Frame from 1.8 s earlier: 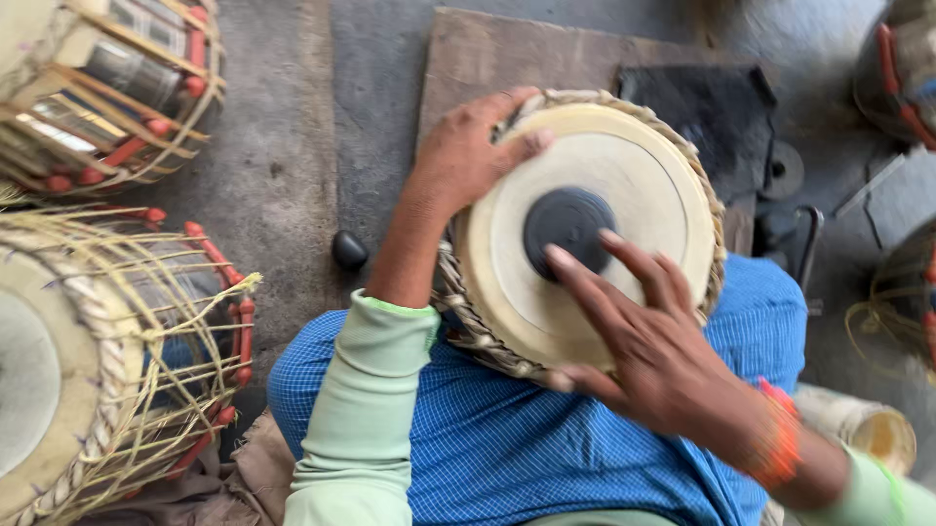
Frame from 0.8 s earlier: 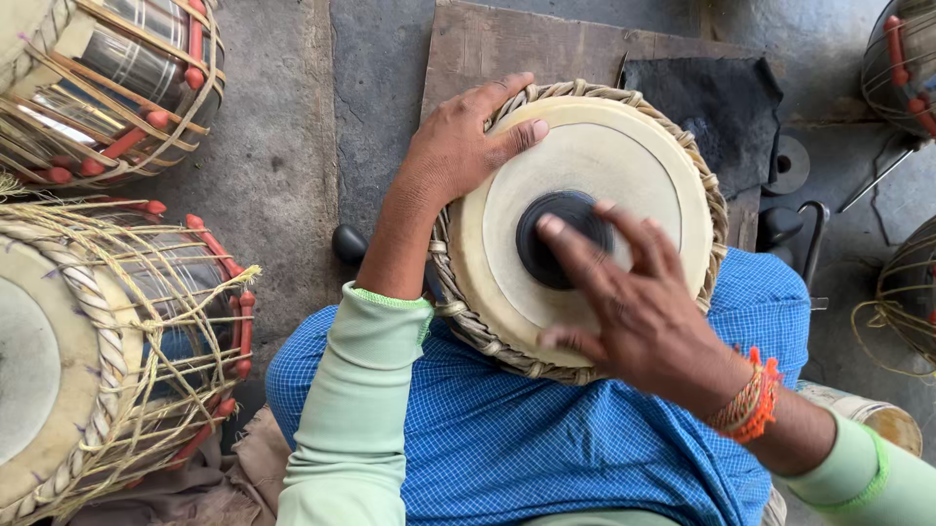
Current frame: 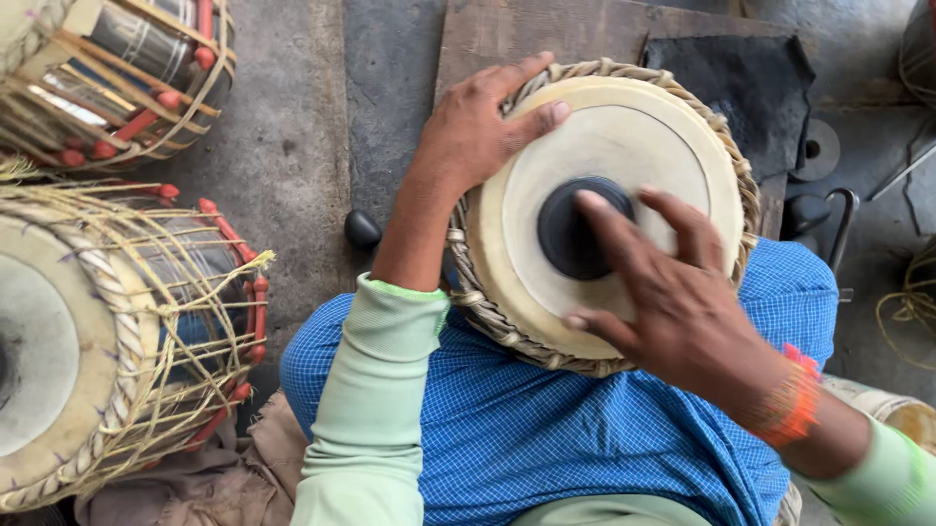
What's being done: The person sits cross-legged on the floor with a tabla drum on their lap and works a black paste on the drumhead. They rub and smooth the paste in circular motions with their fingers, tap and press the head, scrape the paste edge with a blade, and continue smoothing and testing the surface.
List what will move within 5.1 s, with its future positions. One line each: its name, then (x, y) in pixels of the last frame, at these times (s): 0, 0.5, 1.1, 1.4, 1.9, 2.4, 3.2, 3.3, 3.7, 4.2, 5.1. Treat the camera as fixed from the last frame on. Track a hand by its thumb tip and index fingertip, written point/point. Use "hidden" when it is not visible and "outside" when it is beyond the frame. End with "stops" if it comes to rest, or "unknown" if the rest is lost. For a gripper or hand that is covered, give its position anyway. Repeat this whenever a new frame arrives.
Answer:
tabla drum with cream head, black center and braided rim: (605, 216) (598, 203) (593, 214) (593, 212) (592, 212) (595, 211) (592, 209) (584, 207) (591, 209) (589, 225) (594, 218)
left hand: (568, 116)/(545, 52) (522, 105)/(444, 87) (569, 117)/(545, 56) (566, 122)/(545, 58) (558, 127)/(535, 61) (562, 125)/(533, 56) (538, 114)/(477, 68) (531, 117)/(442, 66) (512, 147)/(434, 133) (572, 136)/(555, 54) (583, 128)/(538, 76)
right hand: (563, 334)/(586, 203) (612, 334)/(643, 216) (592, 357)/(615, 221) (572, 357)/(595, 223) (582, 347)/(611, 213) (591, 365)/(620, 227) (595, 332)/(627, 216) (621, 338)/(655, 226) (695, 231)/(744, 152) (626, 352)/(668, 238) (596, 384)/(623, 244)

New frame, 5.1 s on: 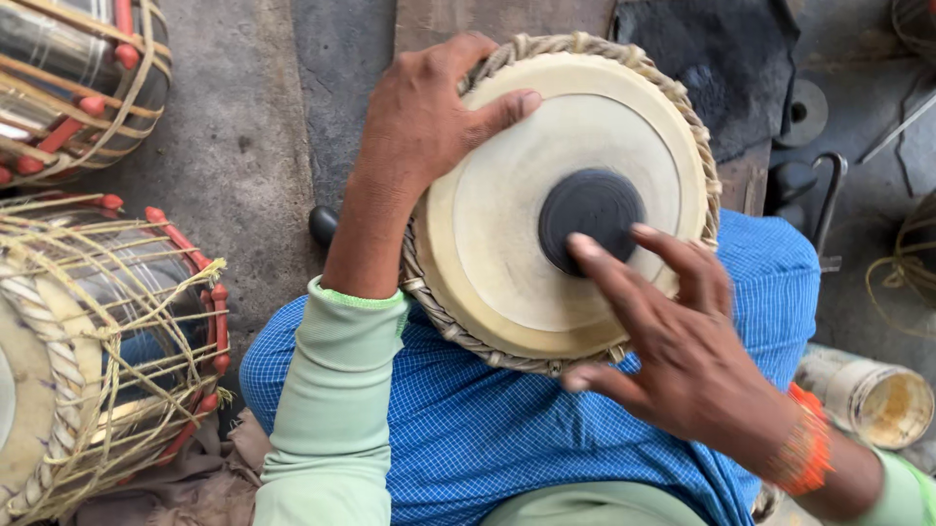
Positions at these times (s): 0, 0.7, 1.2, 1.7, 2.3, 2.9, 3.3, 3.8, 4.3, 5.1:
left hand: (540, 107)/(492, 51) (544, 108)/(492, 52) (540, 105)/(488, 54) (541, 105)/(491, 59) (536, 107)/(485, 59) (458, 107)/(378, 89) (517, 112)/(497, 39) (525, 111)/(488, 37) stops
right hand: (560, 380)/(582, 232) (579, 361)/(613, 211) (582, 395)/(601, 239) (571, 394)/(589, 241) (552, 340)/(578, 201) (668, 221)/(713, 148) (600, 267)/(625, 160) (559, 297)/(572, 171) (567, 288)/(590, 159) (570, 282)/(595, 150)

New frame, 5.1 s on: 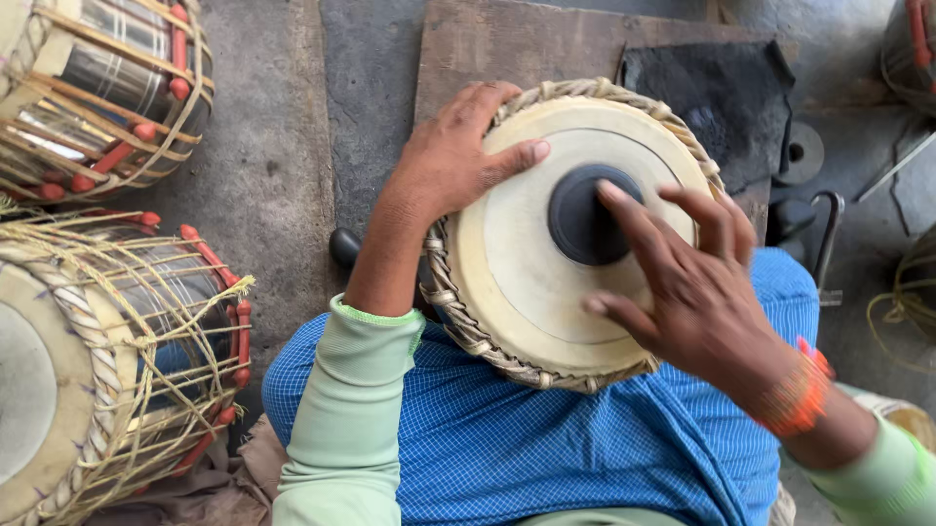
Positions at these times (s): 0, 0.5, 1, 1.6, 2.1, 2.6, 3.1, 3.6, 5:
tabla drum with cream head, black center and braided rim: (579, 234) (579, 233) (582, 233) (582, 232) (559, 225) (544, 228) (561, 232) (565, 239) (584, 233)
left hand: (546, 152)/(508, 86) (545, 153)/(511, 91) (548, 156)/(509, 85) (549, 157)/(511, 88) (493, 229)/(409, 167) (600, 378)/(583, 281) (502, 118)/(504, 87) (518, 125)/(510, 93) (554, 134)/(528, 84)
right hand: (583, 310)/(608, 188) (587, 336)/(612, 205) (590, 352)/(610, 224) (570, 306)/(595, 187) (650, 207)/(689, 124) (643, 235)/(672, 144) (555, 345)/(548, 229) (527, 341)/(530, 213) (567, 376)/(556, 262)

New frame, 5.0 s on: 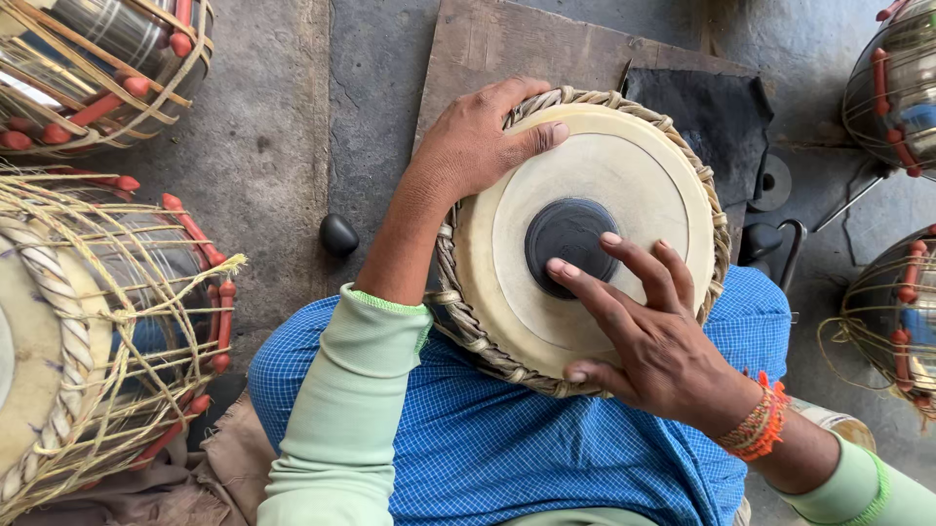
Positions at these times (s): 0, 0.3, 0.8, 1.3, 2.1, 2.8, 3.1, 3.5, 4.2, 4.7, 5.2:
left hand: (566, 140)/(541, 90) (571, 138)/(538, 95) (571, 134)/(539, 93) (570, 138)/(549, 51) (562, 151)/(543, 78) (524, 146)/(470, 101) (559, 166)/(536, 66) (552, 171)/(533, 74) (549, 177)/(527, 84) (550, 167)/(524, 71) (555, 176)/(533, 74)
right hand: (566, 378)/(564, 265) (550, 351)/(556, 242) (558, 328)/(593, 220) (621, 309)/(641, 233) (557, 374)/(573, 254) (611, 304)/(655, 240) (631, 312)/(645, 244) (578, 342)/(606, 242) (554, 361)/(593, 245) (564, 362)/(610, 271) (644, 276)/(678, 199)

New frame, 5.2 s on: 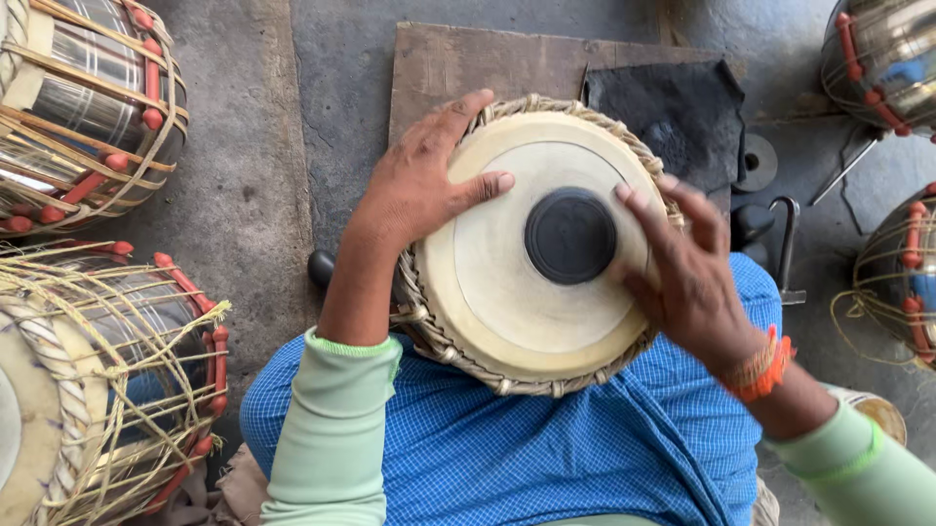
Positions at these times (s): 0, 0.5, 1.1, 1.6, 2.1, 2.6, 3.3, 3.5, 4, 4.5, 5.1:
left hand: (515, 188)/(482, 94) (517, 194)/(483, 99) (515, 201)/(483, 105) (481, 189)/(423, 129) (513, 183)/(489, 110) (518, 184)/(492, 107) (520, 183)/(493, 106) (520, 184)/(494, 105) (520, 172)/(492, 96) (518, 171)/(493, 80) (519, 180)/(492, 96)
right hand: (614, 276)/(629, 197) (580, 363)/(576, 264) (561, 320)/(581, 214) (588, 284)/(611, 215) (547, 339)/(545, 233) (553, 349)/(565, 234) (531, 352)/(536, 238) (521, 335)/(531, 219) (532, 350)/(557, 254) (584, 314)/(592, 228) (537, 381)/(526, 263)

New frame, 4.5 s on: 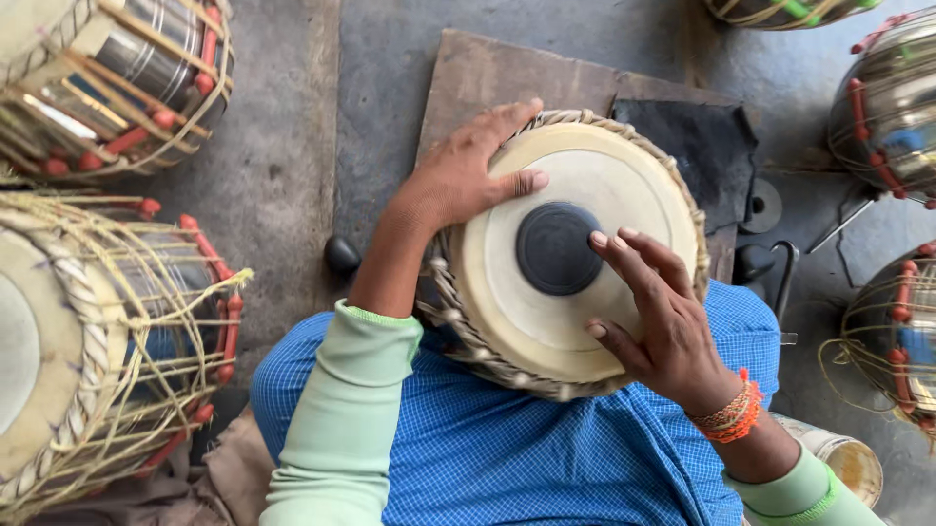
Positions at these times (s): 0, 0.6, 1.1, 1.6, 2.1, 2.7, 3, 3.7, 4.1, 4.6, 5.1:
left hand: (553, 183)/(537, 95) (550, 192)/(533, 109) (548, 196)/(534, 112) (549, 184)/(524, 102) (546, 183)/(529, 98) (554, 189)/(536, 106) (554, 189)/(537, 104) (481, 173)/(436, 163) (539, 178)/(513, 112) (536, 183)/(506, 120) (531, 181)/(502, 118)
right hand: (600, 327)/(620, 244) (552, 385)/(554, 269) (529, 359)/(546, 236) (543, 378)/(562, 297) (595, 350)/(601, 275) (546, 366)/(558, 267) (548, 349)/(569, 251) (625, 300)/(664, 235) (574, 381)/(593, 287) (542, 375)/(573, 267) (547, 346)/(594, 245)

